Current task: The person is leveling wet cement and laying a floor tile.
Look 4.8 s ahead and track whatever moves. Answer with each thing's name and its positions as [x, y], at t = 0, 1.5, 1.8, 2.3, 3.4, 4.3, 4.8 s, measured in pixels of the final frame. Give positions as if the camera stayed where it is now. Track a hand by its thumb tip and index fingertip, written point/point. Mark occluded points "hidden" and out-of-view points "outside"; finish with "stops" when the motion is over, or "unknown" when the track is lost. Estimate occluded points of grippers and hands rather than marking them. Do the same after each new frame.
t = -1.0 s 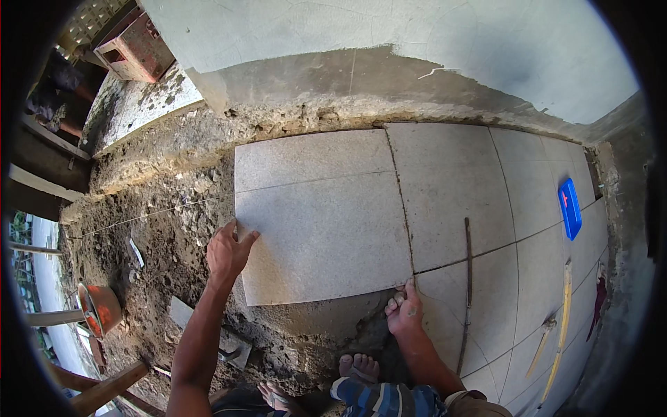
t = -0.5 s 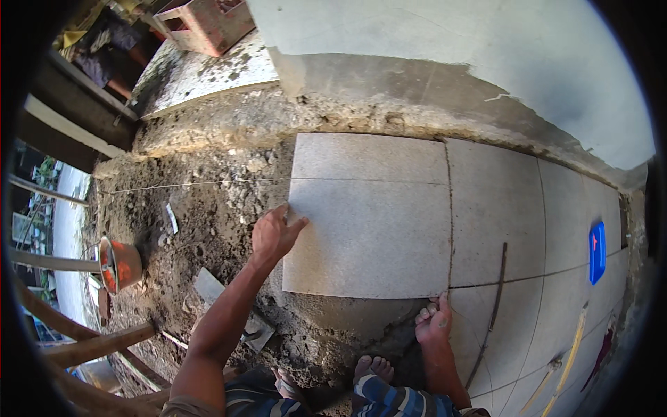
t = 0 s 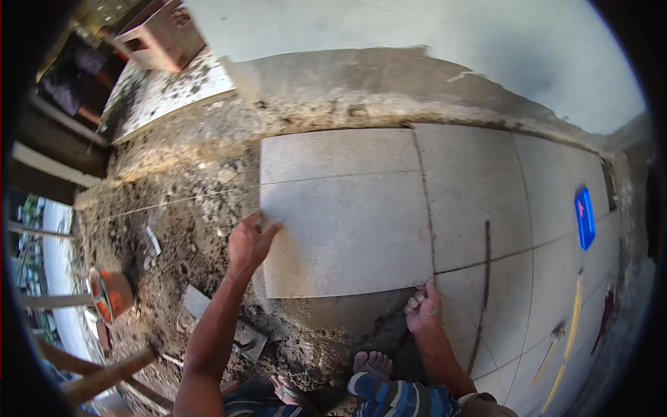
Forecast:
large light gray floor tile: [346, 212] [345, 211] [340, 213] [307, 345] outside outside outside
left hand: [279, 227]/[260, 217] [282, 211]/[268, 219] [268, 219]/[253, 227] [219, 346]/[209, 345] outside outside unknown
right hand: [435, 279]/[423, 287] [442, 273]/[434, 275] [447, 293]/[444, 280] [430, 416]/[422, 402] outside [241, 413]/outside outside

